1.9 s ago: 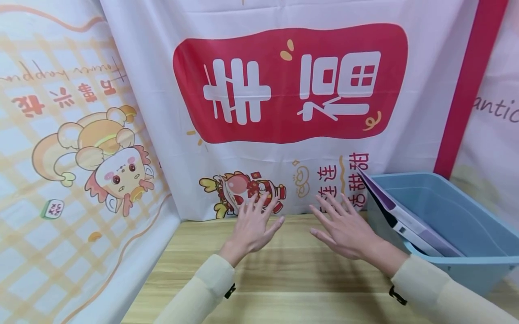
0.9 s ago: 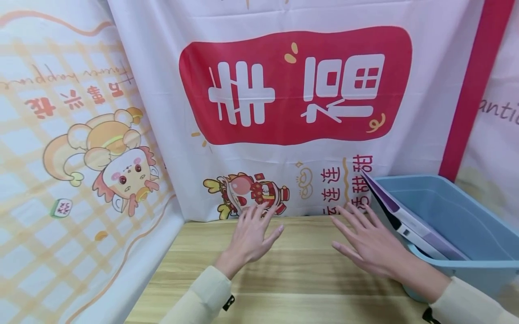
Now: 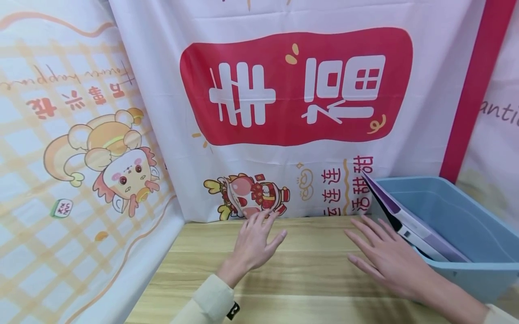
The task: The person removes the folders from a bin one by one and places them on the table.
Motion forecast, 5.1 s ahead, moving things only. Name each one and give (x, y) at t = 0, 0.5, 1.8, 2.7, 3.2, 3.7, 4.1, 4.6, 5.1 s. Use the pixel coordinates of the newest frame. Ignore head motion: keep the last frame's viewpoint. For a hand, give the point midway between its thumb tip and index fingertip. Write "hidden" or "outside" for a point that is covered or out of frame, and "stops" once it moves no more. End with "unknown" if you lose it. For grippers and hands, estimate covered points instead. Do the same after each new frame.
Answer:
left hand: (279, 221) (285, 218) (313, 210) (347, 202) (364, 201) (378, 201) (385, 200) (391, 198) (400, 197)
right hand: (340, 244) (352, 255) (440, 239) (455, 244) (463, 253) (466, 260) stops

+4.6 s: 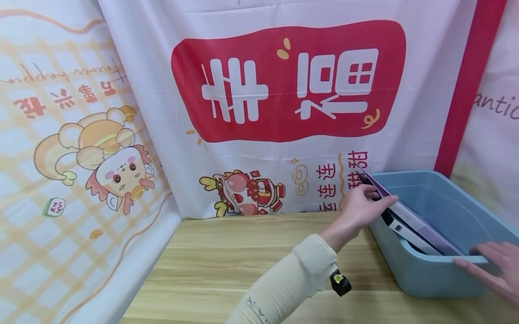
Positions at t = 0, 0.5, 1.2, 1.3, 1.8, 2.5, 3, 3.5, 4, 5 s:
light purple folder: (414, 216) (416, 212) (422, 204) (424, 204) (428, 205) (427, 209) (422, 211) (418, 211) (414, 202) (398, 193)
left hand: (382, 194) (391, 192) (410, 191) (411, 191) (417, 190) (411, 192) (398, 183) (383, 178) (379, 174) (360, 169)

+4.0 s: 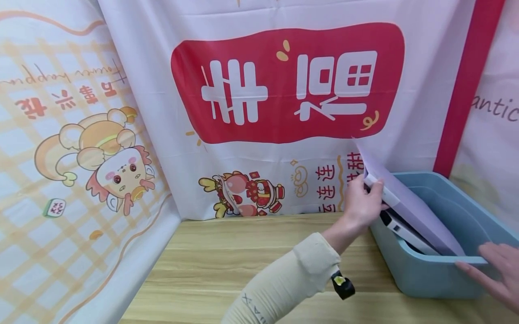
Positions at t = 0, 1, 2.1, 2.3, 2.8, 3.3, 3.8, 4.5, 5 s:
light purple folder: (412, 203) (396, 194) (379, 187) (374, 188) (365, 192) (353, 194) (346, 200) (335, 208) (325, 217)
left hand: (377, 175) (359, 170) (315, 166) (305, 166) (289, 169) (276, 174) (269, 179) (261, 184) (256, 187)

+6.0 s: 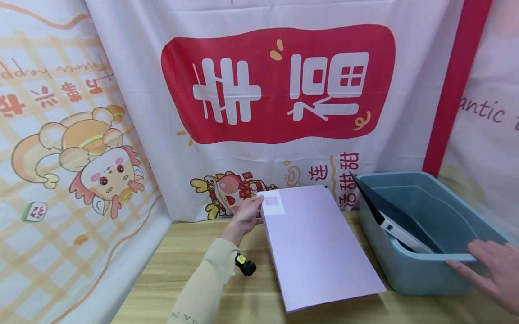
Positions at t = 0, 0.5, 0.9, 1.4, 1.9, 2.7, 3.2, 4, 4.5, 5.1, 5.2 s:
light purple folder: (315, 244) (320, 247) (323, 251) (328, 253) (332, 255) (335, 257) stops
left hand: (262, 197) (269, 199) (274, 203) (280, 205) (287, 211) (289, 217) (290, 227) (293, 230) stops

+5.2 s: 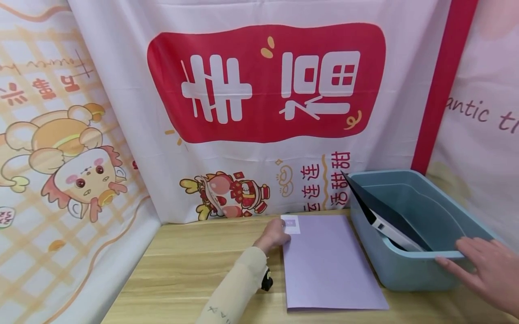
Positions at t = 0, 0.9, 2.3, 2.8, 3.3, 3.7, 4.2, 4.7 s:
left hand: (282, 231) (282, 235) (311, 221) (321, 221) (331, 222) (340, 220) (351, 218) (367, 217)

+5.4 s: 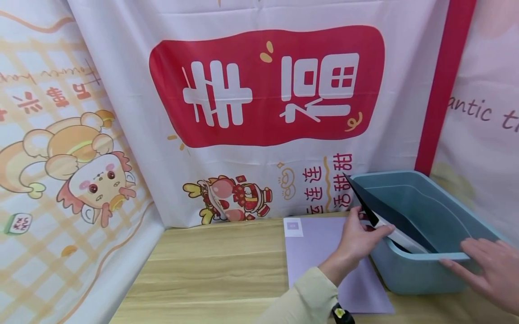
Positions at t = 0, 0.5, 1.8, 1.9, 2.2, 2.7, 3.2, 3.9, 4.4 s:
left hand: (374, 215) (379, 209) (388, 203) (388, 203) (388, 203) (393, 205) (393, 205) (381, 201) (379, 200)

